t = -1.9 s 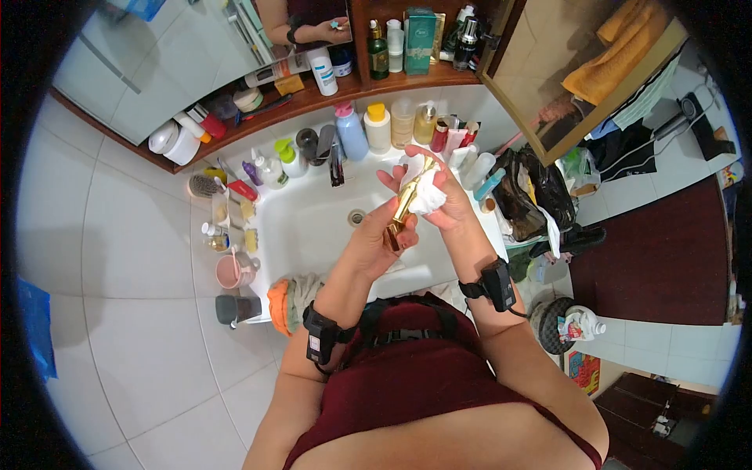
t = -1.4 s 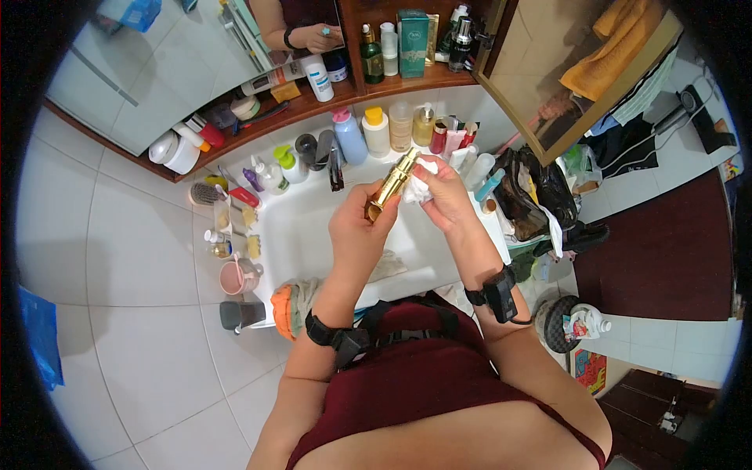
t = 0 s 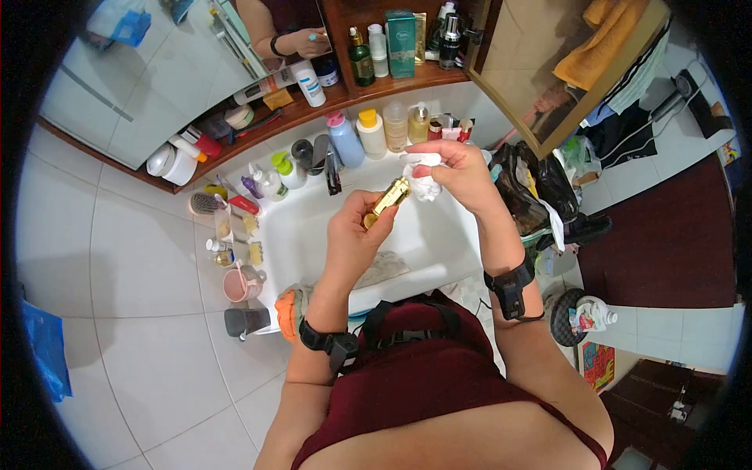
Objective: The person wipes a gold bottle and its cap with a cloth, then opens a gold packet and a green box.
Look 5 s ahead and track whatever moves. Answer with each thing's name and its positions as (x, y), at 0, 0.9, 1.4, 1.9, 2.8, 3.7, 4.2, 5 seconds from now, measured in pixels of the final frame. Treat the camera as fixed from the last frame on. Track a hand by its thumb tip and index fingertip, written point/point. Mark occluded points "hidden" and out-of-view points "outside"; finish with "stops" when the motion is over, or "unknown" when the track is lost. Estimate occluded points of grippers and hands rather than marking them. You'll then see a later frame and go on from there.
gold pump bottle: (392, 196) (391, 195) (388, 194) (375, 179) (366, 195) (383, 184) (385, 172) (396, 162)
gold bottle cap: (369, 220) (355, 224) (359, 226) (351, 227) (355, 260) (373, 243) (371, 234) (379, 225)
white wiping cloth: (424, 177) (424, 188) (427, 177) (450, 167) (388, 165) (404, 146) (413, 139) (395, 155)
left hand: (391, 211)/(385, 204) (378, 210)/(375, 208) (386, 212)/(377, 205) (375, 206)/(361, 196) (350, 219)/(356, 216) (354, 193)/(394, 197) (351, 186)/(390, 188) (383, 180)/(391, 177)
right hand: (418, 173)/(408, 146) (424, 179)/(409, 153) (423, 160)/(420, 140) (449, 146)/(452, 138) (384, 174)/(391, 147) (409, 150)/(403, 116) (419, 134)/(409, 108) (407, 153)/(381, 129)

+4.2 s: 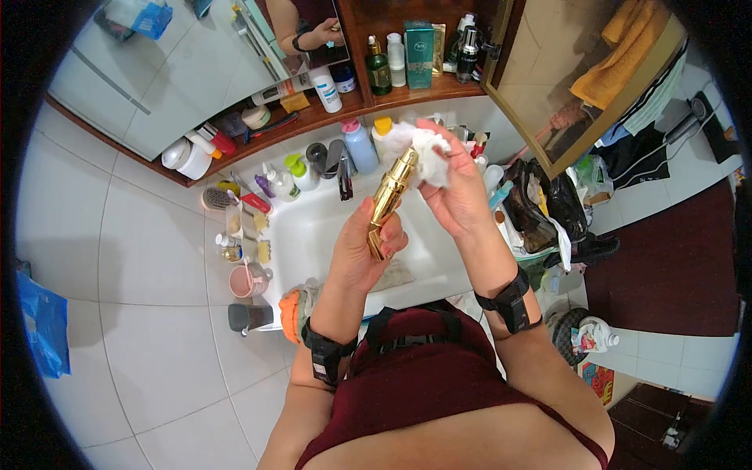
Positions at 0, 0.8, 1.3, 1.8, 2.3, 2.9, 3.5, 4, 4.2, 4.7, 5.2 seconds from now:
gold pump bottle: (394, 184) (405, 176) (393, 169) (403, 166) (408, 175) (403, 173) (416, 177) (404, 180) (411, 171) (409, 174) (405, 167)
gold bottle cap: (376, 244) (385, 237) (366, 205) (383, 231) hidden hidden (395, 246) (377, 214) (378, 213) stops
white wiping cloth: (423, 154) (405, 169) (413, 163) (424, 158) (429, 165) (417, 170) (432, 168) (428, 149) (445, 147) (439, 147) (449, 151)
left hand: (360, 197)/(398, 201) (391, 192)/(400, 190) (390, 190)/(382, 180) (395, 192)/(407, 187) (398, 204)/(404, 193) (393, 204)/(385, 177) (407, 207)/(424, 209) (400, 203)/(387, 187) (406, 198)/(418, 186) (412, 195)/(402, 164) (402, 192)/(393, 157)
right hand: (429, 150)/(421, 123) (416, 167)/(393, 142) (404, 171)/(397, 138) (416, 167)/(411, 128) (430, 168)/(412, 135) (420, 170)/(403, 142) (439, 159)/(407, 132) (421, 150)/(412, 127) (443, 151)/(425, 122) (431, 159)/(425, 125) (433, 157)/(437, 137)

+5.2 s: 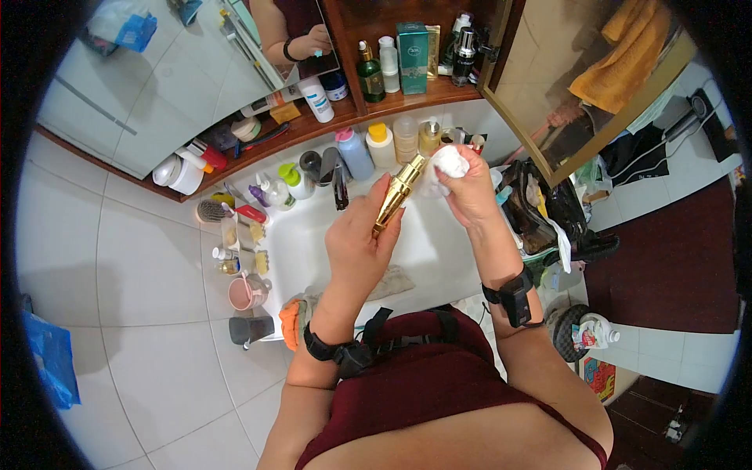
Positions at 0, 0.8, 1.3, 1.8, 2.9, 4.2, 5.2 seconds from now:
gold pump bottle: (401, 188) (393, 208) (373, 203) (389, 205) (376, 193) (397, 201) (375, 168)
gold bottle cap: (376, 231) (362, 244) (354, 252) (366, 250) (362, 243) (374, 239) (378, 239)
white wiping cloth: (447, 166) (425, 176) (477, 183) (426, 163) (401, 174) (426, 159) (398, 161)
left hand: (399, 213)/(388, 178) (388, 230)/(380, 194) (380, 229)/(359, 197) (392, 229)/(378, 196) (385, 221)/(369, 189) (398, 221)/(389, 186) (363, 195)/(385, 186)
right hand: (430, 172)/(434, 151) (424, 183)/(412, 156) (486, 168)/(476, 157) (433, 180)/(425, 152) (410, 186)/(403, 163) (431, 173)/(402, 142) (423, 155)/(404, 132)

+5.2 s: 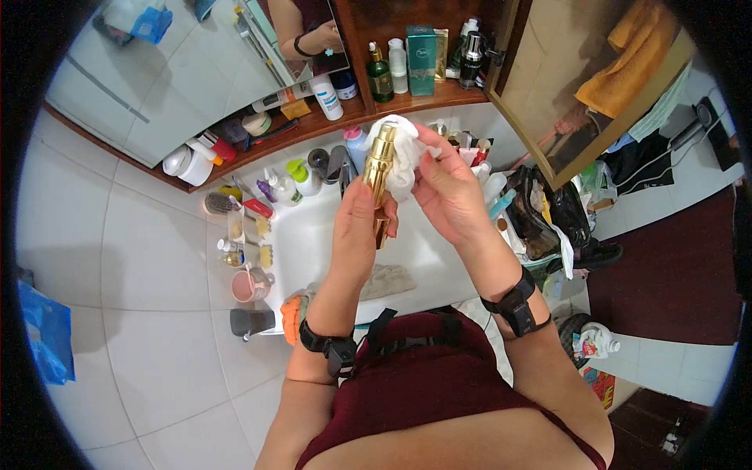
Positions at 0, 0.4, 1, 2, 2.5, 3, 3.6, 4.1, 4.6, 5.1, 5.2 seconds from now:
gold pump bottle: (380, 162) (368, 164) (354, 168) (360, 163) (358, 172) (349, 163) (338, 160) (351, 158) (367, 170) (363, 174) (375, 180)
gold bottle cap: (381, 230) (370, 224) (354, 214) (341, 212) (335, 211) (329, 208) (322, 205) (343, 199) (346, 203) (347, 204) (355, 209)
white wiping cloth: (402, 155) (356, 157) (375, 155) (394, 184) (398, 200) (365, 154) (384, 177) (382, 181) (409, 190) (433, 218) (434, 220)
left hand: (367, 187)/(389, 180) (379, 191)/(390, 204) (335, 157)/(367, 171) (373, 184)/(362, 185) (329, 157)/(355, 151) (347, 160)/(355, 161) (320, 152)/(332, 153) (332, 147)/(349, 156) (333, 158)/(350, 165) (322, 157)/(351, 167) (337, 161)/(364, 171)
right hand: (426, 150)/(409, 128) (379, 169)/(370, 139) (388, 158)/(365, 144) (381, 202)/(379, 157) (394, 194)/(392, 175) (371, 192)/(368, 178) (402, 172)/(385, 159) (392, 175)/(386, 154) (407, 183)/(402, 175) (443, 171)/(417, 194) (435, 169)/(412, 193)

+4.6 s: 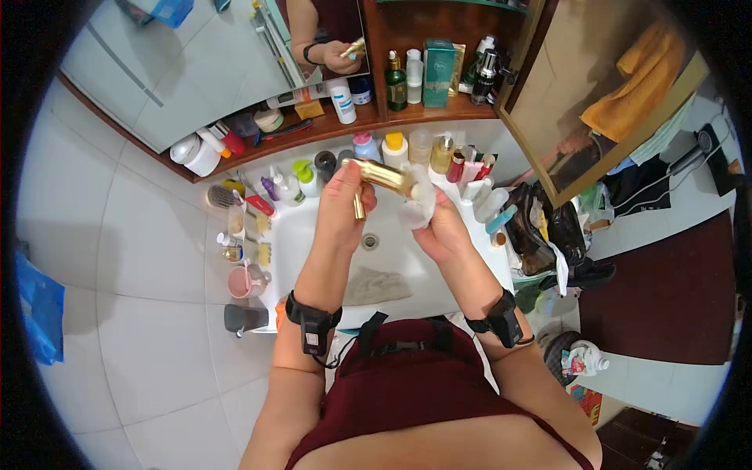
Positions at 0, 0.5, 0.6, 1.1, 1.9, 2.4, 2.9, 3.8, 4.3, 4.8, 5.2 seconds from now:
gold pump bottle: (382, 175) (378, 178) (389, 185) (449, 220) (500, 267) stops
gold bottle cap: (358, 206) (360, 206) (368, 212) (394, 242) (445, 215) (481, 240) (472, 246) (427, 261) hidden hidden hidden
white wiping cloth: (418, 199) (442, 227) (444, 229) (477, 265) (500, 300) (527, 286) (548, 274) (438, 233) (386, 257) (378, 253) (381, 243)
left hand: (349, 160)/(365, 169) (340, 158)/(367, 171) (355, 164)/(380, 176) (318, 201)/(409, 153) (451, 221)/(447, 189) (486, 242)/(485, 223) (476, 260)/(479, 231) (420, 268)/(427, 249) (378, 255)/(381, 233) (365, 250)/(367, 228) (367, 243)/(367, 219)
right hand: (418, 191)/(413, 184) (455, 182)/(428, 202) (449, 180)/(424, 201) (468, 235)/(449, 221) (508, 273)/(497, 272) (497, 275)/(505, 268) (541, 277)/(557, 269) (429, 241)/(427, 232) (388, 237)/(373, 222) (377, 239)/(365, 222) (381, 221)/(367, 211)

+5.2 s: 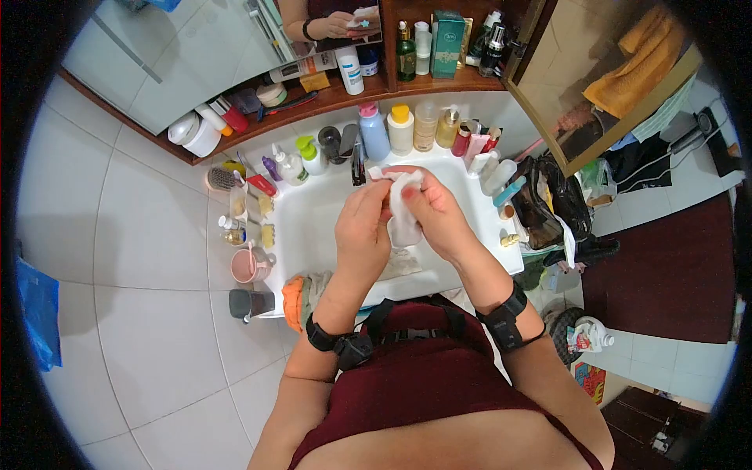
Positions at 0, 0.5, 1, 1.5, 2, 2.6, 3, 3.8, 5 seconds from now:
gold bottle cap: hidden (411, 195) (391, 184) (393, 186) (392, 185) (390, 179) (389, 190) (388, 189) (389, 179)
white wiping cloth: (403, 207) (421, 195) (424, 220) (420, 226) (417, 224) (413, 215) (415, 219) (418, 218) (404, 191)
left hand: (386, 209)/(388, 183) (405, 205)/(410, 184) (387, 192)/(387, 171) (389, 192)/(391, 171) (386, 190)/(388, 170) (386, 187)/(388, 163) (390, 191)/(396, 171) (392, 191)/(398, 172) (384, 184)/(386, 162)
right hand: (403, 184)/(388, 175) (421, 161)/(405, 160) (416, 185)/(403, 171) (406, 189)/(403, 176) (407, 185)/(399, 173) (407, 183)/(401, 171) (402, 190)/(397, 184) (404, 190)/(399, 186) (398, 173)/(402, 163)

